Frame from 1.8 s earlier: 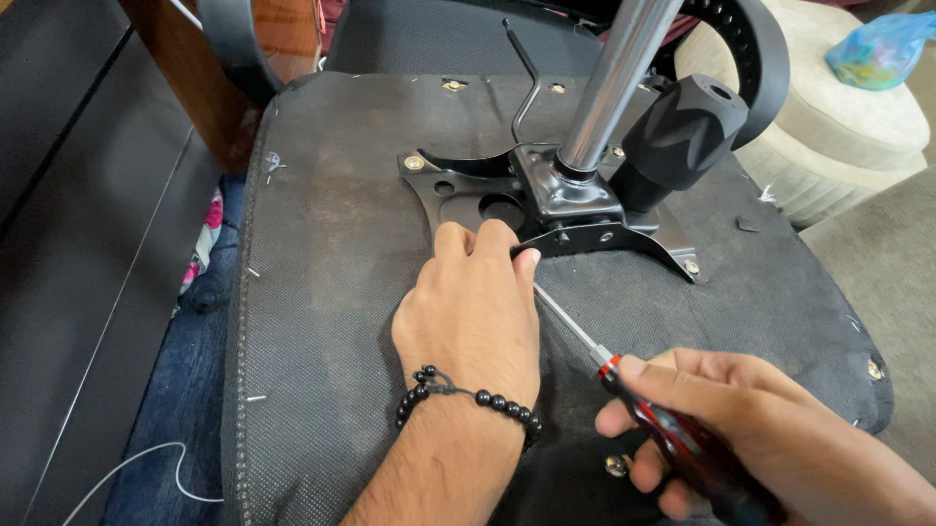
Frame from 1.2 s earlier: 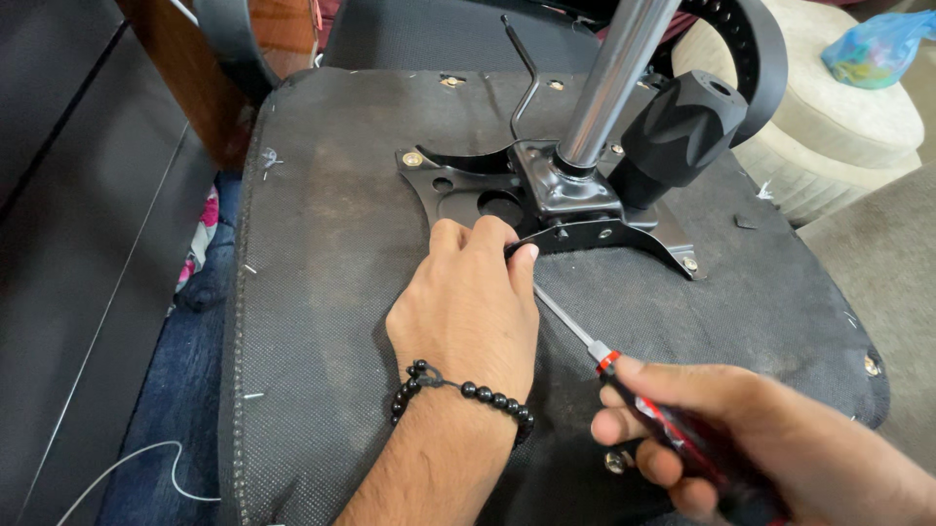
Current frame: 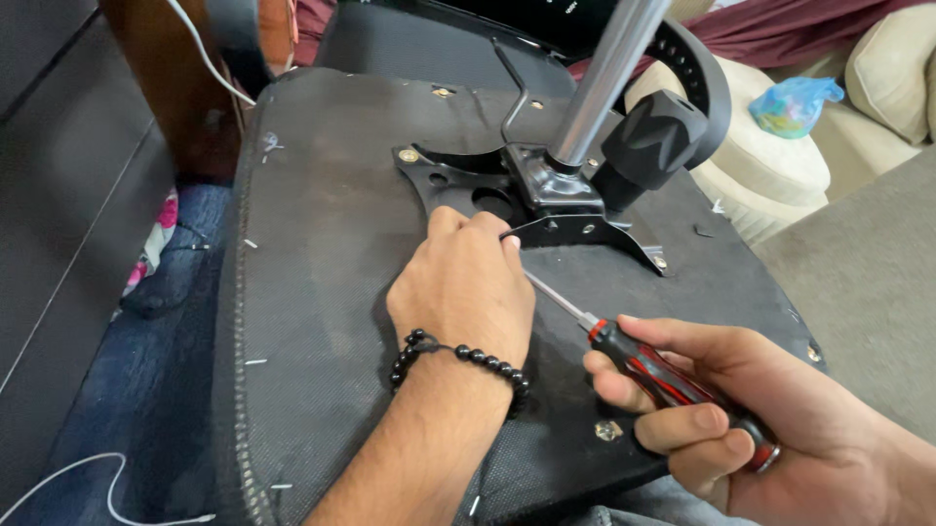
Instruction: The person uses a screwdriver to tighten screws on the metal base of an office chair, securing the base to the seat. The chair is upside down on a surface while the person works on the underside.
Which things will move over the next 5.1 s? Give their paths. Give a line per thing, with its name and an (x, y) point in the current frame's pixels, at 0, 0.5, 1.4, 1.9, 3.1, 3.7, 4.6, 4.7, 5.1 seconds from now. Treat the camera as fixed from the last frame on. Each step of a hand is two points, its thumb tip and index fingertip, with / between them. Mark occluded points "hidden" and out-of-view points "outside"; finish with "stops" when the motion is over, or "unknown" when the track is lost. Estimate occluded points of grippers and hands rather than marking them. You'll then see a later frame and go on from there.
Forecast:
red and black screwdriver: (632, 359) (623, 382) (623, 380) (618, 365) (634, 361) (640, 345) (615, 367) (622, 362) (629, 359)
right hand: (628, 322)/(613, 385) (610, 352)/(619, 398) (604, 332)/(610, 398) (635, 329)/(594, 372) (640, 317)/(617, 372) (648, 316)/(624, 354) (587, 396)/(611, 369) (606, 384)/(622, 372) (630, 326)/(602, 374)

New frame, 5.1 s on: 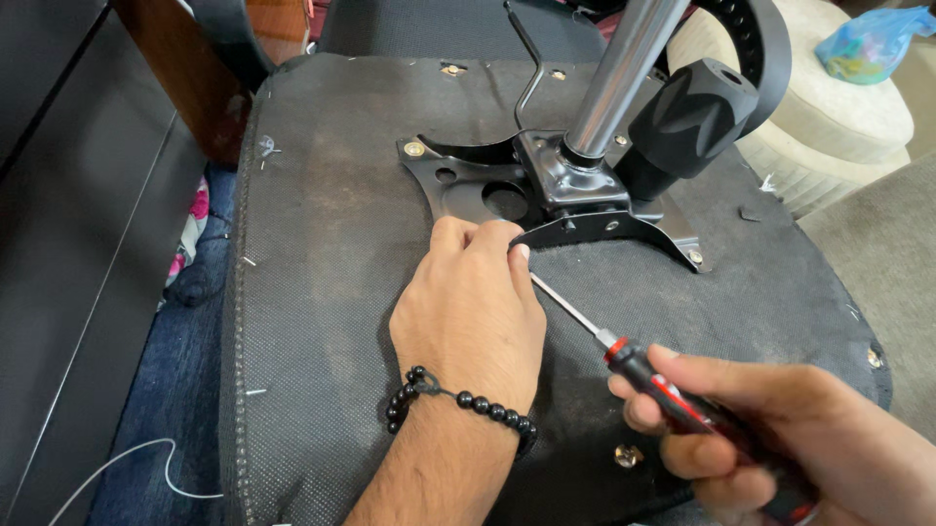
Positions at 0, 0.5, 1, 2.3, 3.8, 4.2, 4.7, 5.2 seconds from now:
red and black screwdriver: (657, 389) (654, 387) (634, 379) (643, 389) (647, 377) (652, 368) (648, 384) (661, 401)
right hand: (658, 350)/(625, 406) (667, 351)/(633, 413) (633, 390)/(647, 412) (627, 391)/(644, 428) (629, 386)/(640, 383) (629, 394)/(646, 373) (677, 371)/(614, 384) (655, 361)/(665, 459)

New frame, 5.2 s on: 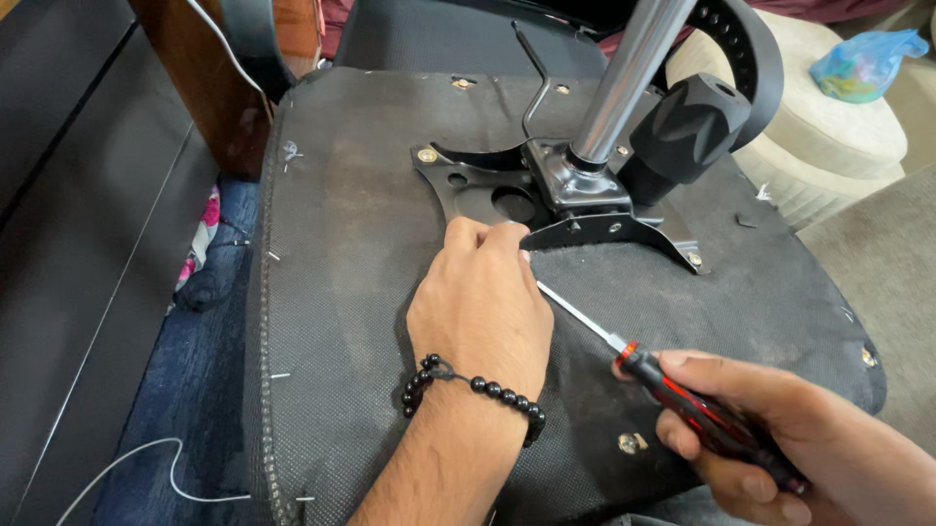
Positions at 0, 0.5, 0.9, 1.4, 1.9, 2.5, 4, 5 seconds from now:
red and black screwdriver: (663, 387) (658, 379) (645, 396) (633, 394) (657, 368) (651, 387) (599, 400) (600, 362)
small brass screw: hidden (523, 260) (524, 259) (524, 259) (526, 257) (523, 260) (521, 265) (525, 287)
right hand: (657, 351)/(667, 442) (662, 349)/(681, 437) (671, 365)/(655, 412) (648, 374)/(636, 427) (698, 359)/(625, 361) (664, 353)/(665, 433) (590, 353)/(544, 393) (617, 337)/(575, 344)

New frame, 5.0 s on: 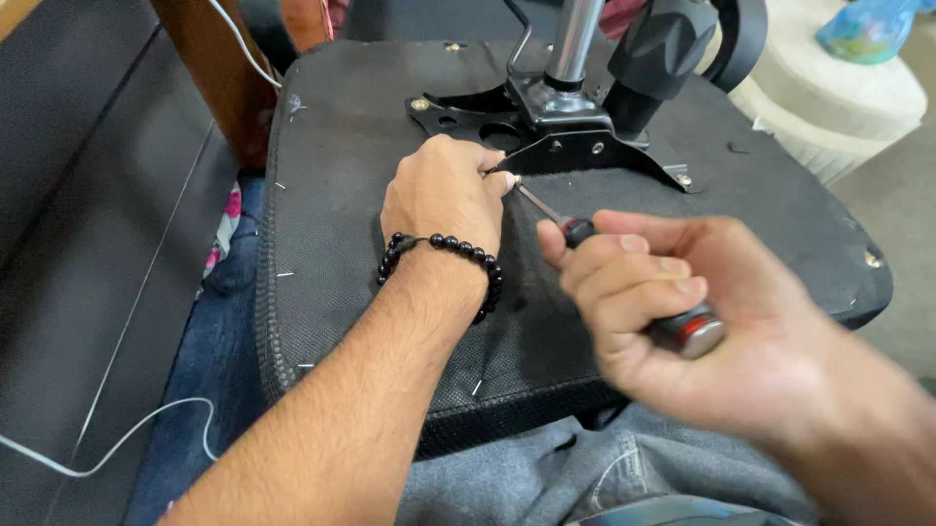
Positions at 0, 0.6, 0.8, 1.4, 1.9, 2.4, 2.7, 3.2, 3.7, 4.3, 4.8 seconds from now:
red and black screwdriver: (589, 243) (658, 247) (643, 233) (657, 236) (633, 257) (657, 259) (648, 260) (670, 244) (672, 248) (674, 241) (663, 257)
left hand: (509, 178)/(497, 160) (518, 178)/(501, 162) (521, 183)/(504, 158) (522, 170)/(507, 161) (516, 172)/(500, 168) (514, 164)/(504, 162) (515, 164)/(505, 156) (517, 169)/(503, 158) (515, 171)/(502, 160) (526, 171)/(507, 161) (529, 173)/(506, 167)
right hand: (604, 220)/(564, 226) (623, 215)/(623, 272) (618, 232)/(638, 266) (636, 249)/(630, 231) (626, 256)/(624, 257) (674, 219)/(625, 237) (635, 239)/(618, 246) (729, 192)/(672, 261) (701, 225)/(654, 272) (673, 267)/(673, 235) (697, 236)/(642, 269)

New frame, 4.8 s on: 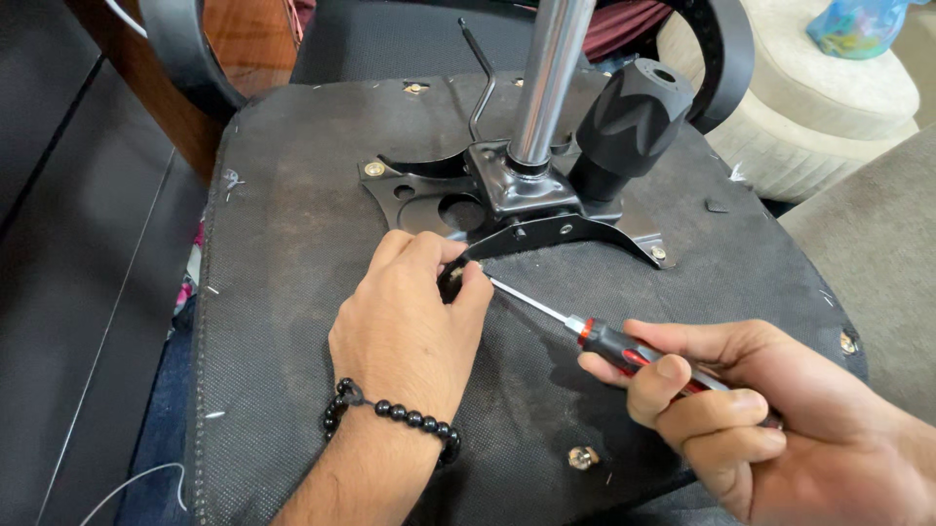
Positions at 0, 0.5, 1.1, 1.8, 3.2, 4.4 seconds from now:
red and black screwdriver: (622, 351) (620, 361) (620, 369) (618, 369) (616, 380) (626, 352)
right hand: (657, 330)/(600, 364) (637, 341)/(598, 378) (631, 343)/(602, 381) (635, 346)/(602, 382) (624, 346)/(610, 386) (614, 377)/(637, 363)

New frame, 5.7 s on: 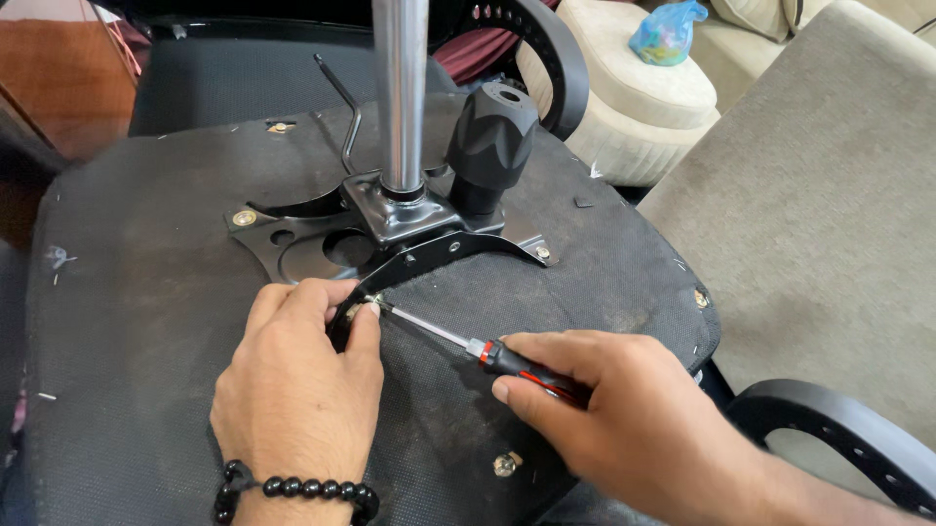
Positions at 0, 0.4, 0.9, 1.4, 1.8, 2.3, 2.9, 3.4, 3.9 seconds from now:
red and black screwdriver: (513, 364) (517, 356) (509, 359) (496, 337) (530, 360) (513, 348) (518, 342) (526, 343) (513, 360)
left hand: (368, 311)/(345, 307) (364, 309)/(343, 292) (368, 309)/(340, 303) (376, 325)/(358, 280) (374, 310)/(346, 279) (363, 311)/(338, 276) (369, 319)/(372, 297) (380, 307)/(368, 292) (375, 318)/(355, 295)
right hand: (510, 399)/(504, 371) (528, 321)/(497, 373) (504, 388)/(504, 348) (515, 338)/(505, 323) (540, 334)/(507, 384) (523, 386)/(508, 342) (536, 312)/(508, 367) (531, 370)/(509, 335) (521, 332)/(501, 405)

